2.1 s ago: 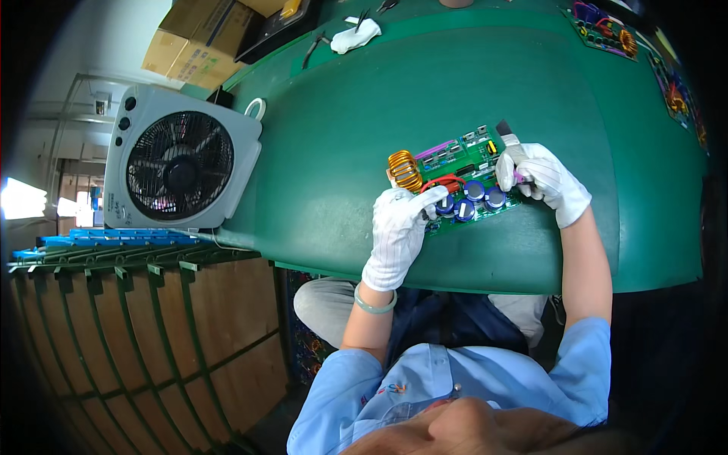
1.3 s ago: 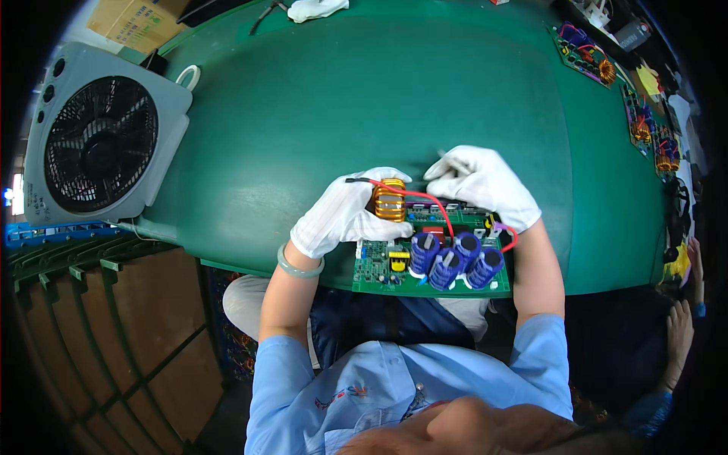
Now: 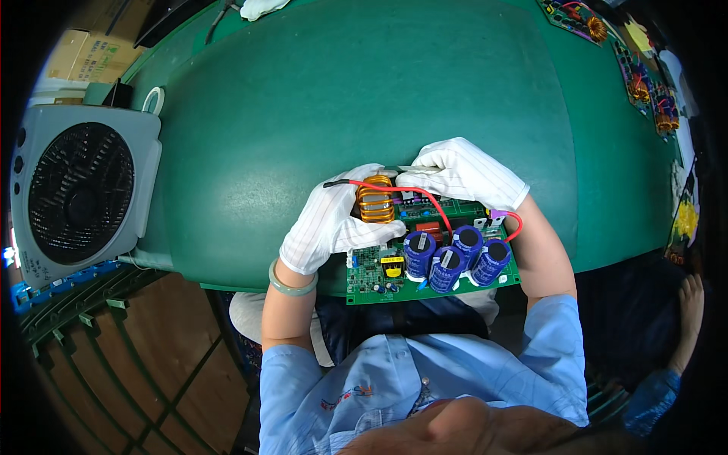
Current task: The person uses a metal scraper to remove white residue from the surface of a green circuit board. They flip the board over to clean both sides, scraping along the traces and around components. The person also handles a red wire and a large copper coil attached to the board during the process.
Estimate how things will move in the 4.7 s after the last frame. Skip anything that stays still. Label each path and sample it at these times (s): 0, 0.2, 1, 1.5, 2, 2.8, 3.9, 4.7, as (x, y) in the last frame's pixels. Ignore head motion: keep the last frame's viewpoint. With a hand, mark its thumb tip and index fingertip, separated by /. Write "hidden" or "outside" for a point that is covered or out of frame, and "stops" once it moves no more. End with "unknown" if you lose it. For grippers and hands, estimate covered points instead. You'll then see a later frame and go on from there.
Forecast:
green circuit board with copper coil and red wires: (432, 247) (434, 249) (430, 245) (427, 247) (426, 248) (432, 246) (414, 246) (413, 249)
flat metal scraper: (414, 169) (417, 170) (453, 158) (466, 154) (467, 160) (456, 175) (381, 181) (378, 173)
left hand: (404, 233)/(381, 183) (407, 235)/(383, 179) (404, 233)/(385, 185) (400, 232)/(383, 180) (395, 236)/(378, 185) (408, 243)/(385, 186) (389, 229)/(370, 179) (392, 234)/(373, 177)
right hand: (402, 182)/(432, 182) (410, 186)/(436, 183) (445, 182)/(464, 180) (459, 185)/(486, 174) (459, 184)/(486, 177) (445, 196)/(461, 180) (394, 205)/(405, 190) (395, 192)/(407, 183)

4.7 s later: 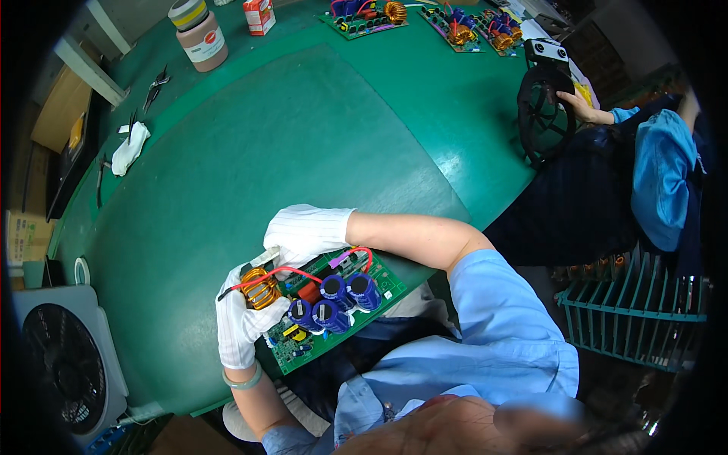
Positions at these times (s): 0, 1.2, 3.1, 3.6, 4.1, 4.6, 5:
green circuit board with copper coil and red wires: (321, 303) (329, 297) (321, 306) (307, 305) (303, 299) (310, 299) (299, 258)
flat metal scraper: (262, 259) (287, 246) (323, 241) (301, 237) (329, 220) (330, 236) (357, 139)
left hand: (291, 301)/(259, 264) (294, 299)/(267, 268) (288, 312)/(254, 275) (276, 303)/(253, 268) (270, 296)/(253, 268) (274, 298)/(257, 268) (269, 277)/(233, 249)
right hand: (281, 267)/(289, 253) (293, 260)/(303, 241) (327, 272)/(332, 254) (321, 275)/(332, 245) (345, 254)/(338, 247) (351, 265)/(321, 245) (337, 184)/(332, 171)

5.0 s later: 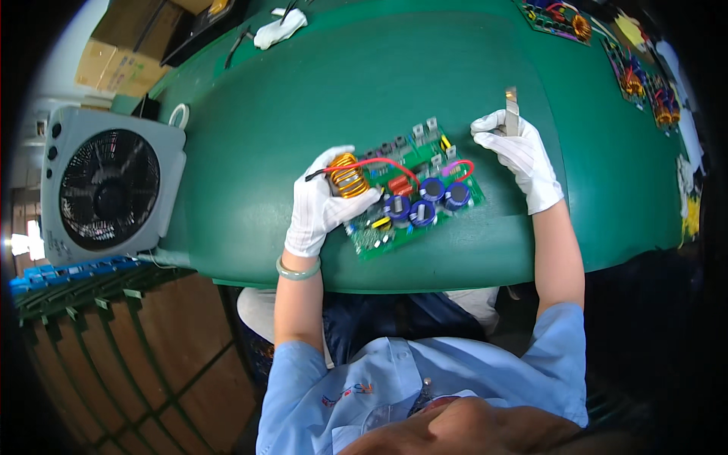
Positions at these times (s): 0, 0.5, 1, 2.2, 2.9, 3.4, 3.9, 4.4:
green circuit board with copper coil and red wires: (407, 191) (409, 183) (410, 185) (406, 183) (409, 183) (409, 183) (409, 182) (420, 182)
left hand: (369, 193)/(349, 151) (345, 161)/(357, 147) (346, 160)/(358, 145) (340, 162)/(348, 146) (347, 162)/(352, 150) (349, 164)/(353, 148) (348, 163)/(351, 146) (315, 158)/(330, 140)

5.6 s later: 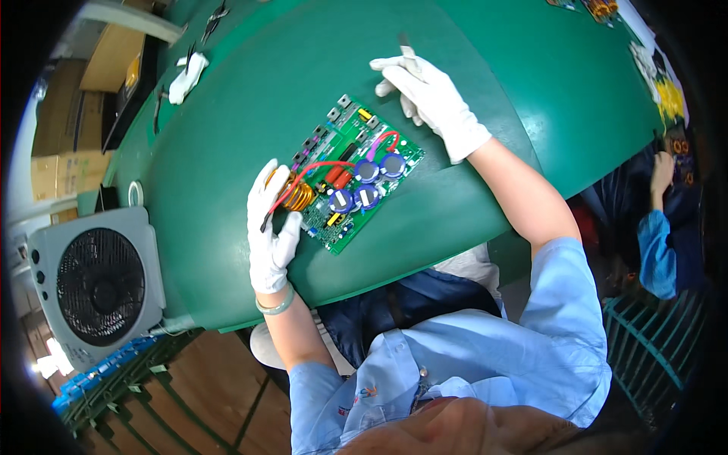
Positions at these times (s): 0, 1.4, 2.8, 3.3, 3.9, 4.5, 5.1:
green circuit board with copper coil and red wires: (347, 176) (353, 172) (292, 170) (274, 167) (281, 165) (280, 167) (275, 168)
flat metal scraper: (407, 51) (411, 50) (397, 118) (399, 123) (384, 148) (376, 151) (374, 151)
left hand: (295, 210)/(284, 171) (325, 217)/(320, 202) (270, 204)/(278, 192) (273, 209)/(273, 191) (250, 208)/(259, 187) (255, 210)/(262, 187) (274, 206)/(276, 184)
right hand: (388, 71)/(376, 70) (396, 64)/(383, 70) (378, 142)/(369, 142) (392, 139)/(380, 124) (374, 162)/(367, 140) (371, 161)/(361, 139) (379, 157)/(354, 126)

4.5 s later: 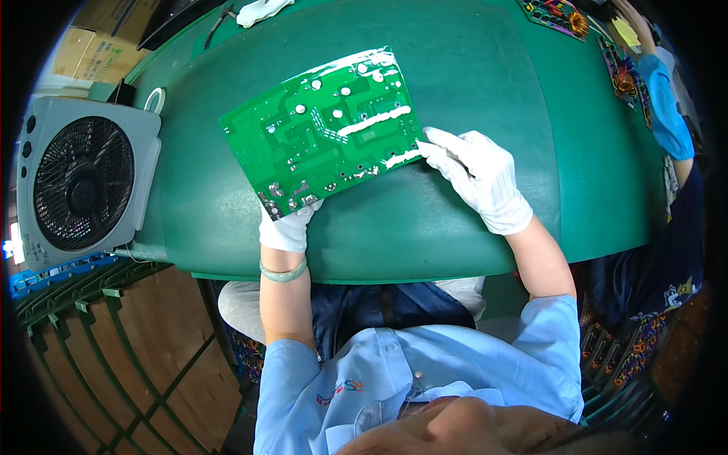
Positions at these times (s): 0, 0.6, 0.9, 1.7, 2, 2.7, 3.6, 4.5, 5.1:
flat metal scraper: (439, 154) (438, 153) (434, 152) (436, 152) (437, 154) (440, 140) hidden hidden (496, 119)
left hand: (283, 162)/(298, 142) (305, 166)/(313, 145) (291, 161)/(301, 141) (268, 160)/(297, 147) (284, 159)/(302, 144) (274, 156)/(300, 144) (270, 160)/(294, 149) (278, 158)/(303, 147) (290, 154)/(313, 135)
right hand: (430, 161)/(431, 138) (438, 160)/(431, 123) (427, 163)/(421, 124) (430, 162)/(418, 129) (430, 161)/(417, 131) (437, 145)/(429, 115) (493, 122)/(500, 91) (482, 137)/(481, 115) (459, 128)/(459, 105)

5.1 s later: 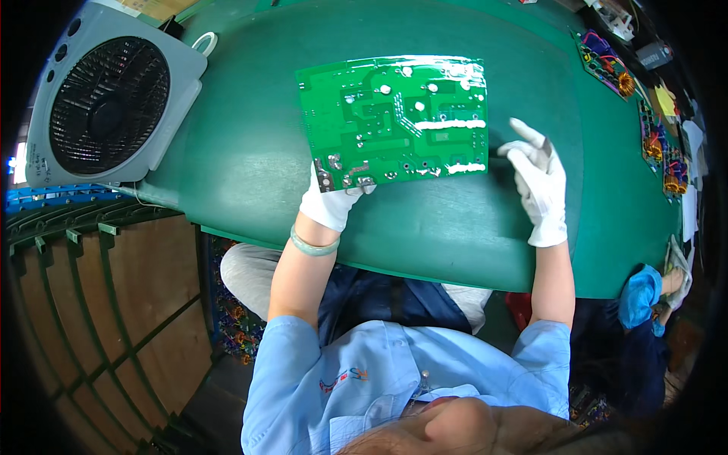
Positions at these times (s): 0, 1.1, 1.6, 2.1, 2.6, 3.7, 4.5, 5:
green circuit board with copper coil and red wires: (396, 122) (402, 131) (408, 133) (414, 131) (408, 130) (407, 137) stops
flat metal scraper: (543, 150) (521, 179) (523, 176) (523, 172) (518, 128) (417, 175) stops
left hand: (346, 130)/(370, 118) (352, 135)/(373, 122) (354, 134)/(379, 126) (353, 137)/(381, 132) (347, 125)/(373, 118) (337, 135)/(369, 131) stops
right hand: (510, 150)/(512, 129) (490, 173)/(483, 153) (493, 173)/(488, 152) (494, 168)/(490, 148) (518, 148)/(511, 124) (406, 192)/(388, 165) stops

